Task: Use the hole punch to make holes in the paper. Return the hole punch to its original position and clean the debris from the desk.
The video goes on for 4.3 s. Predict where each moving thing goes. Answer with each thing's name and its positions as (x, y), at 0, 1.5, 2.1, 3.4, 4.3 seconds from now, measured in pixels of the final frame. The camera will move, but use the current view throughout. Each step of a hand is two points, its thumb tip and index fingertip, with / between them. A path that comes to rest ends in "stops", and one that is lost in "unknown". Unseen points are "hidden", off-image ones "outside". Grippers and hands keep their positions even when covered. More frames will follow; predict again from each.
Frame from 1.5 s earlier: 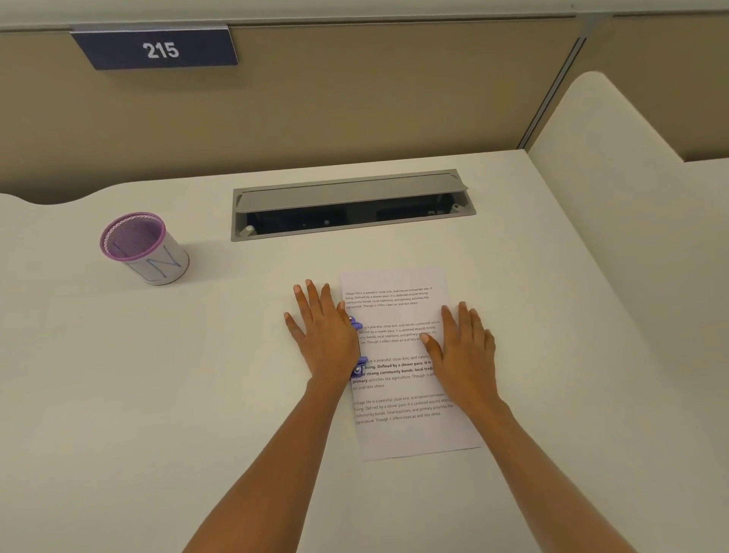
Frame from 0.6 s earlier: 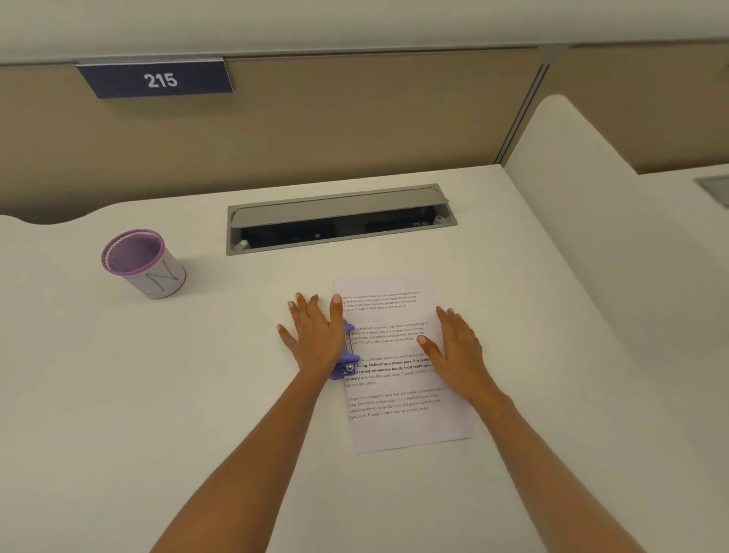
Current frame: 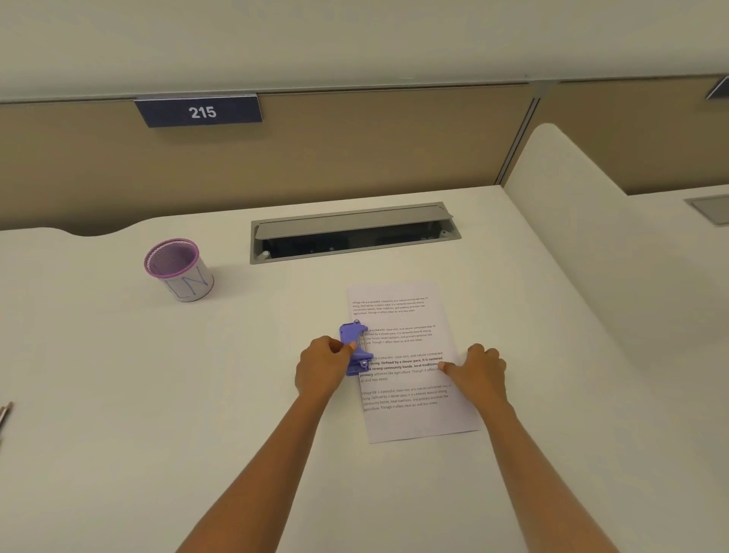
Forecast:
purple hole punch: (354, 348) (357, 349) (359, 350) (335, 360) (322, 341)
printed paper sheet: (410, 360) (430, 347) (483, 343) stops
left hand: (351, 342)/(343, 349) (352, 346)/(348, 362) (350, 347)/(346, 360) (324, 371)/(328, 360) (314, 353)/(313, 333)
right hand: (441, 364)/(471, 358) (474, 348)/(470, 344) (522, 344)/(520, 341) (351, 367)/(338, 342) (337, 350)/(331, 326)

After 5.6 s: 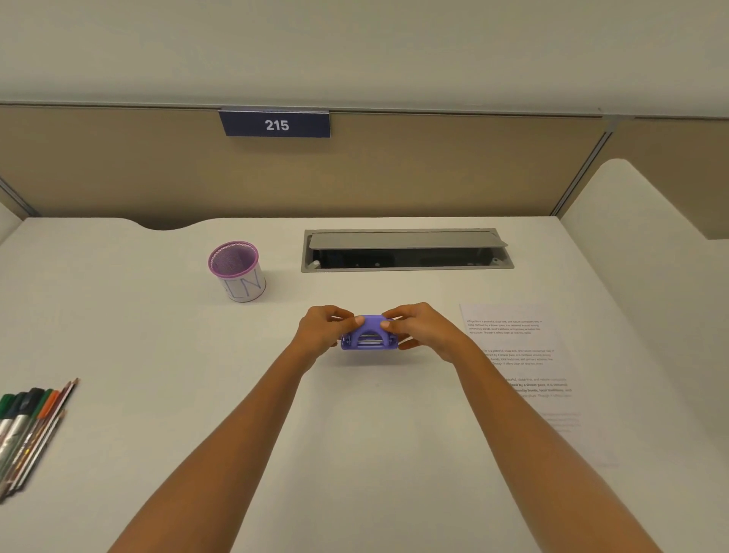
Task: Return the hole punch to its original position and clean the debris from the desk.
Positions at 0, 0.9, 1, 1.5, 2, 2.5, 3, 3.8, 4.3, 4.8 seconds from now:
purple hole punch: (369, 333) (378, 308) (382, 302) (394, 279) stops
left hand: (358, 318)/(349, 319) (371, 305)/(356, 293) (374, 295)/(359, 288) (382, 262)/(369, 268) (382, 264)/(374, 270) (366, 358)/(367, 349) (370, 385)/(367, 369) (357, 415)/(366, 403) (285, 387)/(293, 382) (207, 278)/(208, 277)
right hand: (384, 324)/(385, 319) (395, 307)/(402, 289) (399, 299)/(408, 285) (407, 269)/(414, 271) (412, 273)/(419, 270) (413, 347)/(408, 340) (409, 346)/(407, 344) (402, 352)/(401, 350) (352, 367)/(352, 371) (225, 277)/(232, 276)

